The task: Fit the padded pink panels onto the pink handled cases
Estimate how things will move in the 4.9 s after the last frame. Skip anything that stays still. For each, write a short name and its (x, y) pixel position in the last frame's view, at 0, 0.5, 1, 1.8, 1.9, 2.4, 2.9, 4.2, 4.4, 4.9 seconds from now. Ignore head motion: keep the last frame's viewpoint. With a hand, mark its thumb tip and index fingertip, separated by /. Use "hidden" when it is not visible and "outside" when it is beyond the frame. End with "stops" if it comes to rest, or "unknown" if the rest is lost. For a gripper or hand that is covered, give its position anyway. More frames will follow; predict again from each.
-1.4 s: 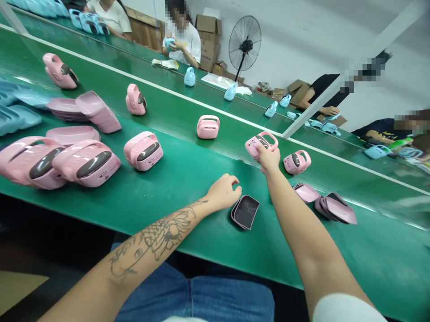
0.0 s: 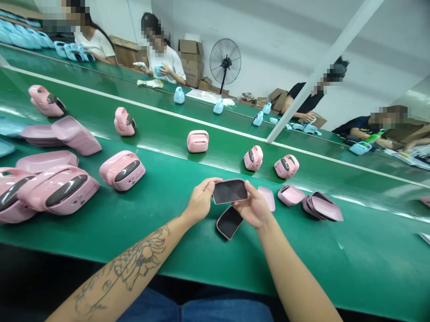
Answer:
pink handled case: (198, 141) (203, 140) (213, 168) (186, 257) (182, 258) (187, 264) (189, 274) (186, 288) (188, 286) (189, 281)
pink panel with black padding: (230, 191) (254, 180) (267, 184) (237, 250) (235, 257) (209, 262) (204, 276) (199, 294) (200, 292) (201, 288)
left hand: (216, 180)/(224, 182) (201, 134)/(197, 132) (201, 167)/(207, 166) (191, 274)/(194, 224) (184, 270)/(188, 228) (196, 285)/(196, 234) (193, 291)/(194, 241) (201, 295)/(199, 253) (204, 295)/(201, 253) (209, 286)/(203, 248)
right hand: (244, 179)/(234, 186) (268, 176)/(244, 171) (290, 185)/(261, 173) (267, 252)/(237, 223) (259, 269)/(235, 226) (196, 309)/(215, 230) outside/(211, 242) outside/(206, 261) outside/(207, 260) outside/(208, 255)

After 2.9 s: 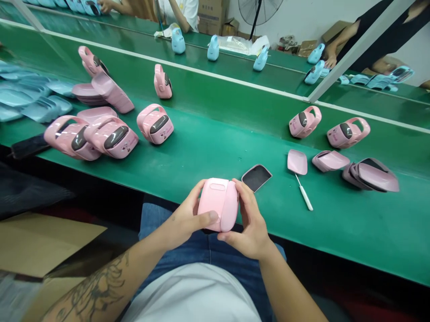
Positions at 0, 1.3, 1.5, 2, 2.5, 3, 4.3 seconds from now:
pink handled case: (216, 204) (214, 213) (215, 212) (217, 209) (209, 198) (206, 199) (204, 197)
pink panel with black padding: (230, 206) (225, 217) (227, 216) (228, 213) (220, 203) (215, 204) (213, 201)
left hand: (221, 213)/(219, 183) (227, 218)/(223, 194) (230, 217)/(226, 193) (235, 212)/(227, 191) (222, 203)/(213, 178) (221, 202)/(210, 180) (217, 192)/(211, 180)
right hand: (217, 237)/(236, 184) (215, 257)/(231, 196) (216, 249)/(233, 195) (218, 239)/(234, 192) (212, 224)/(223, 182) (209, 226)/(218, 184) (205, 228)/(214, 180)

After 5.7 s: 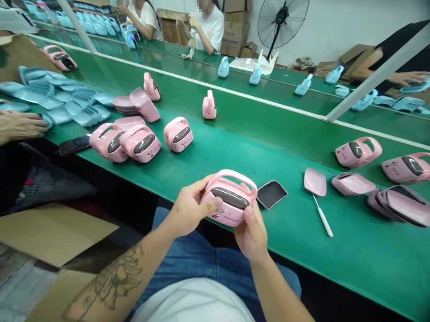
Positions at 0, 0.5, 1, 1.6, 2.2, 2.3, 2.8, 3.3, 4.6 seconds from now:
pink handled case: (228, 199) (233, 207) (231, 216) (232, 211) (245, 213) (244, 214) (248, 213) (248, 213) (232, 194)
pink panel with black padding: (225, 213) (228, 223) (225, 231) (222, 220) (234, 221) (233, 221) (236, 219) (235, 220) (226, 209)
left hand: (223, 199)/(225, 175) (226, 215)/(227, 184) (223, 226)/(224, 193) (238, 240)/(232, 188) (237, 232)/(240, 191) (237, 232)/(241, 192) (242, 229)/(237, 189) (240, 224)/(237, 192) unknown
right hand: (246, 205)/(238, 183) (248, 218)/(245, 194) (241, 225)/(242, 201) (236, 224)/(245, 201) (236, 228)/(259, 227) (235, 228)/(261, 230) (237, 225)/(258, 224) (236, 224)/(255, 221) (242, 207)/(242, 186)

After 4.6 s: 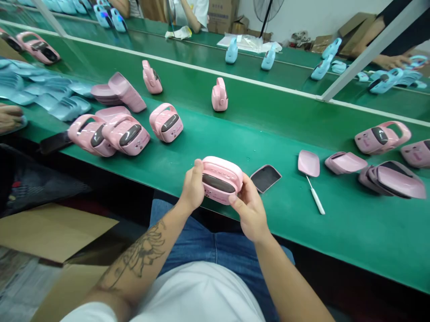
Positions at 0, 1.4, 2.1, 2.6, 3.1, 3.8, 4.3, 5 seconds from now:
pink handled case: (221, 180) (218, 173) (241, 138) (292, 100) (313, 114) stops
pink handled case: (220, 95) (220, 95) (220, 95) (220, 95) (220, 95) (220, 95) (220, 95) (255, 144)
pink panel with black padding: (216, 195) (217, 185) (240, 152) (287, 106) (304, 120) stops
pink panel with black padding: (265, 178) (265, 178) (265, 178) (265, 178) (263, 161) (240, 149) (282, 146) (322, 145)
right hand: (233, 192)/(234, 172) (251, 159)/(231, 158) (259, 155)/(251, 139) (288, 104)/(291, 105) (285, 125)/(279, 132) (267, 146)/(258, 151) (301, 138)/(279, 133) (373, 145)/(325, 121)

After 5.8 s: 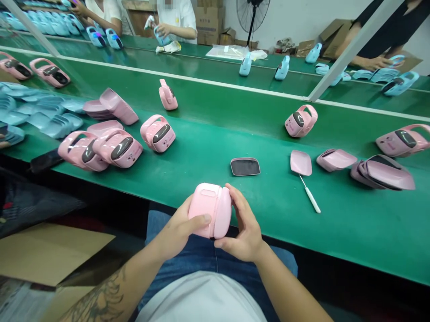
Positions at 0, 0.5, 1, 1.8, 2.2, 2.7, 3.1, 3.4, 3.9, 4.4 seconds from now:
pink handled case: (208, 211) (205, 214) (201, 216) (202, 222) (204, 215) (200, 201) (221, 197) (221, 204) (218, 202) (208, 205)
pink panel with black padding: (223, 213) (215, 218) (208, 221) (210, 227) (206, 224) (200, 207) (216, 211) (211, 222) (211, 225) (200, 228)
left hand: (212, 212)/(214, 193) (218, 223)/(217, 194) (218, 222)/(217, 193) (220, 232)/(212, 196) (225, 213)/(220, 194) (206, 209)/(207, 177) (219, 218)/(209, 173) (220, 209)/(216, 179) (199, 185)/(212, 178) (170, 187)/(201, 185)
right hand: (213, 243)/(230, 191) (211, 249)/(224, 197) (211, 245)/(221, 198) (214, 248)/(219, 209) (213, 241)/(218, 200) (225, 221)/(237, 184) (246, 197)/(231, 183) (240, 214)/(230, 189) (232, 222)/(235, 185) (223, 225)/(231, 187)

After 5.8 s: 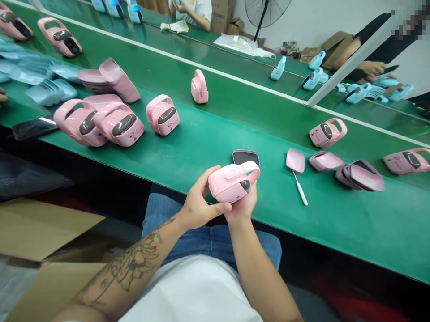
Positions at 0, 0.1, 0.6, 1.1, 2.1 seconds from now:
pink handled case: (232, 182) (232, 182) (223, 191) (223, 193) (218, 181)
pink panel with black padding: (231, 194) (232, 195) (224, 202) (223, 204) (217, 192)
left hand: (231, 209)/(217, 167) (234, 210)/(220, 168) (228, 215)/(224, 173) (228, 218)/(226, 175) (201, 155)/(220, 168)
right hand: (258, 176)/(233, 168) (257, 177)/(232, 168) (227, 205)/(227, 172) (225, 206)/(217, 181) (213, 193)/(214, 169)

